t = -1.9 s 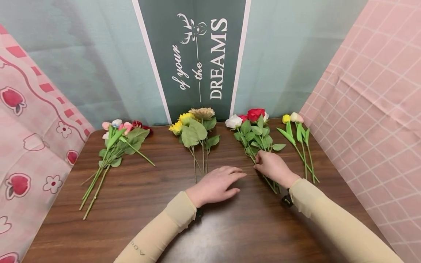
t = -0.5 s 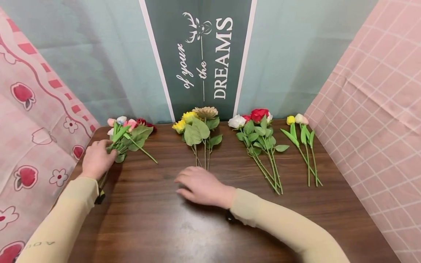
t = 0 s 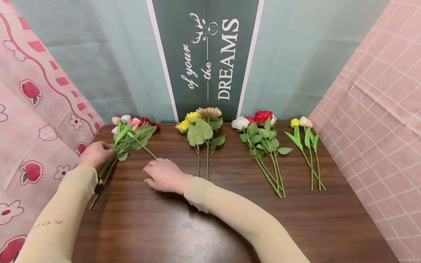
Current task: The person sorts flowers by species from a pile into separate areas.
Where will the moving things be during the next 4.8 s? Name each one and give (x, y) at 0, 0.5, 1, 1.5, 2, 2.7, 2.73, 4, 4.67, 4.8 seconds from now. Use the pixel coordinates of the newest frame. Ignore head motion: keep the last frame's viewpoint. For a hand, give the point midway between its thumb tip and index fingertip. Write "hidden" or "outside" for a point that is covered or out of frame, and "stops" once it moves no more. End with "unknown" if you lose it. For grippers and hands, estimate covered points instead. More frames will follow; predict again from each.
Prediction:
pale blue tulip: (114, 147) (113, 143) (160, 138) (210, 140) (215, 142) (216, 142) (216, 142) (298, 152) stops
left hand: (114, 152) (112, 146) (162, 143) (213, 145) (220, 146) (221, 147) (221, 147) (274, 199) (197, 154) (170, 145)
right hand: (146, 178) (158, 173) (197, 161) (220, 168) (218, 172) (219, 171) (220, 171) (308, 167) (269, 158) (247, 160)

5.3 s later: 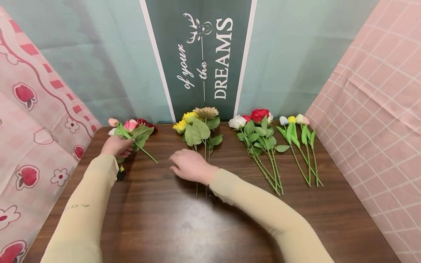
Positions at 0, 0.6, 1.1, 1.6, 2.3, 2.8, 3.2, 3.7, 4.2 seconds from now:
pink tulip: (134, 142) (132, 140) (162, 139) (212, 141) (214, 145) (216, 146) (261, 139) (302, 148) (300, 149)
left hand: (134, 144) (140, 142) (169, 145) (218, 151) (217, 143) (220, 146) (251, 162) (279, 192) (273, 189)
right hand: (174, 165) (171, 164) (202, 157) (219, 170) (216, 177) (222, 170) (267, 155) (309, 156) (308, 154)

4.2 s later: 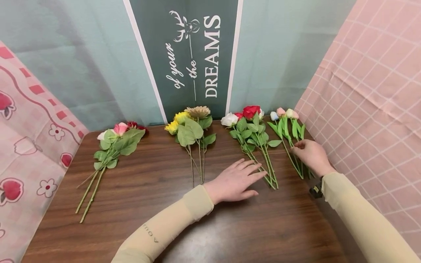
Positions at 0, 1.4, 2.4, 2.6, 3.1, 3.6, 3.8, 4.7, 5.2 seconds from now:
dark red sunflower: (121, 146) (121, 146) (119, 148) (119, 149) (125, 144) (161, 134) (188, 131) (203, 134) (197, 137)
left hand: (268, 184) (98, 165) (105, 170) (99, 170) (114, 163) (160, 157) (187, 152) (208, 145) (204, 143)
right hand: (299, 148) (160, 182) (163, 185) (164, 185) (170, 181) (201, 167) (205, 167) (211, 177) (211, 183)

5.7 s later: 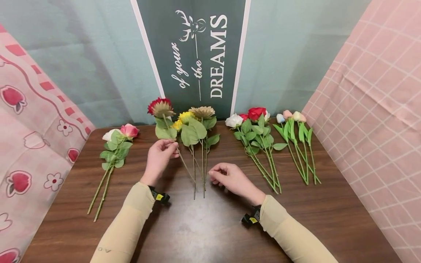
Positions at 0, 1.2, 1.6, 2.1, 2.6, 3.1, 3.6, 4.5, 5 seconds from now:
dark red sunflower: (174, 142) (171, 156) stops
pink rose: (111, 164) (111, 164) (111, 164) (108, 165) (107, 165) (122, 156) (193, 139) (207, 139) (232, 134)
left hand: (179, 144) (169, 162) (108, 161) (105, 174) (99, 176) (126, 161) (198, 149) (214, 146) (234, 158)
right hand: (213, 176) (205, 180) (173, 185) (144, 191) (157, 190) (177, 179) (206, 172) (215, 171) (240, 161)

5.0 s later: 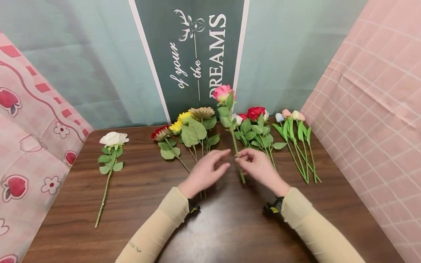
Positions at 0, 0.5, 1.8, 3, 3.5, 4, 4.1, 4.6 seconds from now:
pink rose: (232, 134) (259, 149) stops
white rose: (109, 176) (109, 176) (109, 176) (110, 175) (129, 160) (179, 142) (191, 144) (207, 144)
left hand: (234, 158) (253, 186) (166, 163) (111, 171) (130, 156) (180, 142) (191, 142) (210, 141)
right hand: (241, 161) (270, 166) (208, 170) (151, 187) (175, 177) (198, 168) (202, 168) (214, 171)

